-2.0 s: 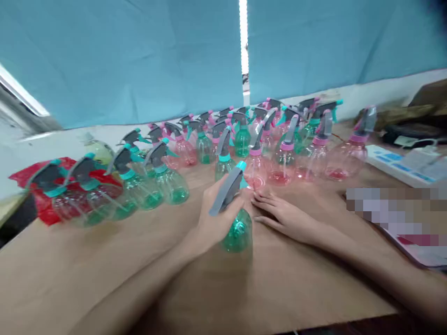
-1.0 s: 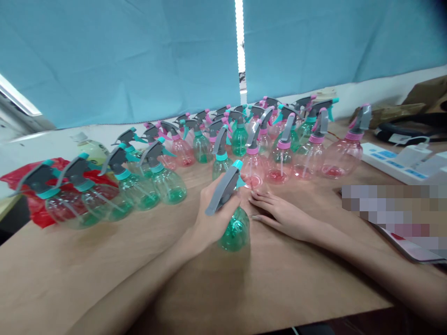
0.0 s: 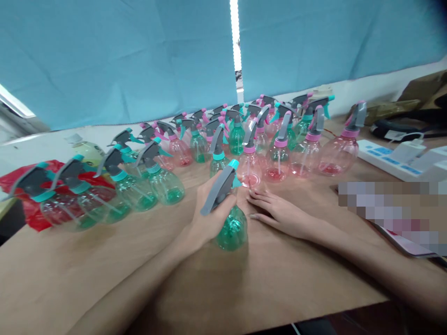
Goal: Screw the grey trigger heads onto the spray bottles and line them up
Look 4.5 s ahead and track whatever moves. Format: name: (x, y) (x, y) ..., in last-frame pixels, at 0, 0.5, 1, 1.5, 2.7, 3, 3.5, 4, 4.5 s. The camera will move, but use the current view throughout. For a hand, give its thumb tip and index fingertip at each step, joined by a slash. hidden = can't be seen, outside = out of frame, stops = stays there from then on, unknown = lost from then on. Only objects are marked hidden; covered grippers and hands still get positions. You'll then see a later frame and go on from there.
green spray bottle with grey trigger: (228, 216) (229, 214) (228, 215) (191, 205) (189, 173) stops
green spray bottle with grey trigger: (219, 163) (219, 163) (219, 163) (219, 163) (218, 168) (218, 178) (229, 237) (239, 223) (239, 214)
left hand: (233, 193)/(235, 194) (237, 192)/(238, 192) (241, 216)/(232, 191) (198, 210)/(189, 203) (192, 187)/(175, 166) (193, 205)/(182, 182) (253, 199)/(244, 175) (248, 197)/(256, 179) (248, 195)/(256, 187)
right hand: (252, 217)/(247, 199) (252, 217)/(246, 200) (251, 217)/(245, 201) (239, 205)/(236, 195) (211, 173)/(222, 160) (209, 184)/(222, 164) (220, 251)/(230, 205) (268, 209)/(261, 207) (252, 207)/(243, 201)

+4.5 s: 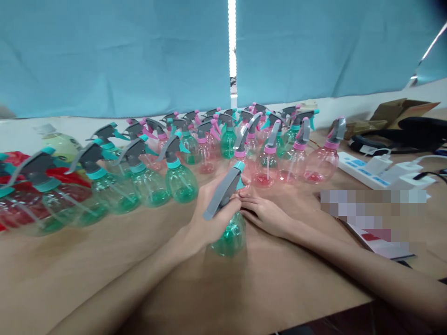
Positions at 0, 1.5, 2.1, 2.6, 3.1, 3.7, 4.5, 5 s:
left hand: (237, 200)/(246, 192) (240, 197)/(244, 189) (244, 198)/(248, 182) (236, 200)/(244, 190) (236, 200)/(242, 193) (237, 199)/(243, 191) (238, 199)/(244, 186) (237, 200)/(246, 187)

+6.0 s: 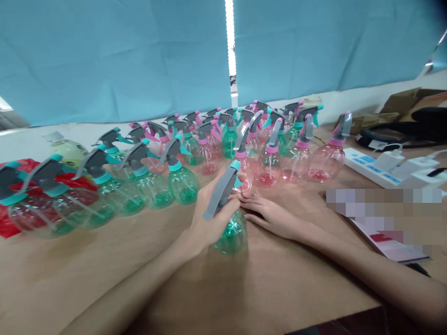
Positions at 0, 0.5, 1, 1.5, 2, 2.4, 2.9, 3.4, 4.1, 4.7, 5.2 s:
left hand: (236, 200)/(242, 186) (235, 202)/(243, 183) (237, 200)/(243, 182) (235, 199)/(242, 192) (235, 198)/(237, 197) (236, 196)/(238, 190) (234, 194)/(236, 193) (235, 195)/(238, 192) (236, 195)/(229, 200) (234, 194)/(236, 194) (243, 190)/(240, 182)
right hand: (244, 217)/(234, 204) (244, 217)/(235, 206) (244, 218)/(234, 205) (244, 217)/(235, 205) (244, 217)/(235, 206) (244, 218)/(234, 204) (244, 218)/(235, 205) (244, 217)/(235, 205) (244, 217)/(235, 205) (244, 217)/(237, 206) (250, 207)/(241, 205)

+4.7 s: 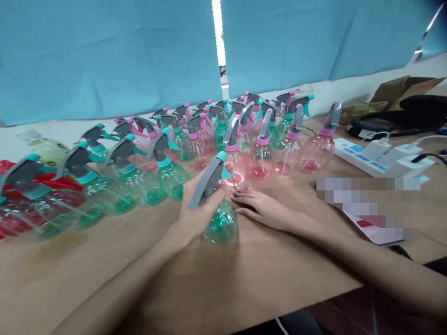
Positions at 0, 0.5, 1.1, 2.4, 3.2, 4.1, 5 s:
green spray bottle with grey trigger: (217, 208) (219, 208) (219, 212) (199, 169) (200, 165) stops
pink spray bottle with grey trigger: (233, 159) (233, 159) (233, 159) (233, 159) (231, 163) (241, 202) (241, 203)
left hand: (224, 189)/(225, 189) (232, 184)/(229, 177) (236, 202)/(229, 179) (204, 237)/(205, 221) (204, 237)/(205, 219) (228, 218)/(226, 199) (244, 225)/(222, 192)
right hand: (237, 211)/(229, 201) (241, 201)/(232, 200) (223, 252)/(223, 203) (206, 184)/(210, 159) (228, 166)/(241, 146) (238, 212)/(241, 188) (254, 220)/(253, 208)

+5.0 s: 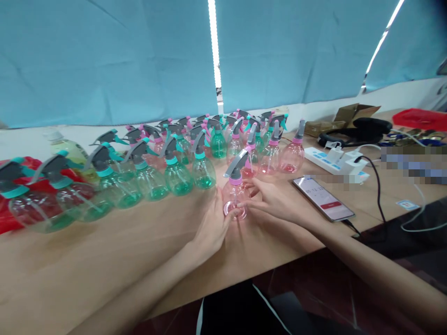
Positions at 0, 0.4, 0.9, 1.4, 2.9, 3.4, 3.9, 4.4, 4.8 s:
pink spray bottle with grey trigger: (235, 191) (235, 190) (221, 200) (218, 202) (219, 206) (219, 204) stops
left hand: (237, 207)/(220, 185) (237, 208)/(221, 185) (240, 179)/(235, 157) (226, 182)/(231, 171) (225, 186)/(230, 169) (223, 187)/(229, 178) (221, 188)/(228, 182) (222, 187)/(225, 185) (223, 185)/(227, 174)
right hand: (244, 200)/(244, 193) (242, 200)/(244, 194) (228, 214)/(220, 187) (237, 210)/(229, 191) (233, 204)/(229, 195) (236, 207)/(229, 196) (237, 204)/(233, 191) stops

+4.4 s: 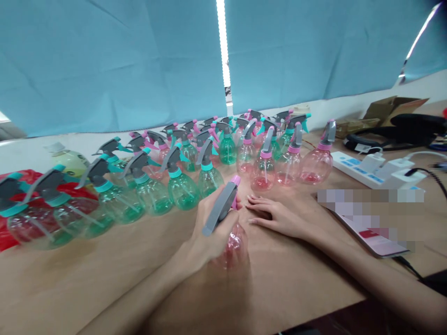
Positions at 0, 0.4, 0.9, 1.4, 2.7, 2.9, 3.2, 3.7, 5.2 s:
left hand: (233, 211)/(238, 210) (235, 208)/(240, 194) (237, 208)/(241, 194) (237, 208)/(240, 196) (235, 207)/(240, 195) (235, 208)/(241, 195) (236, 209)/(241, 194) (236, 211)/(242, 194) (235, 209)/(238, 198)

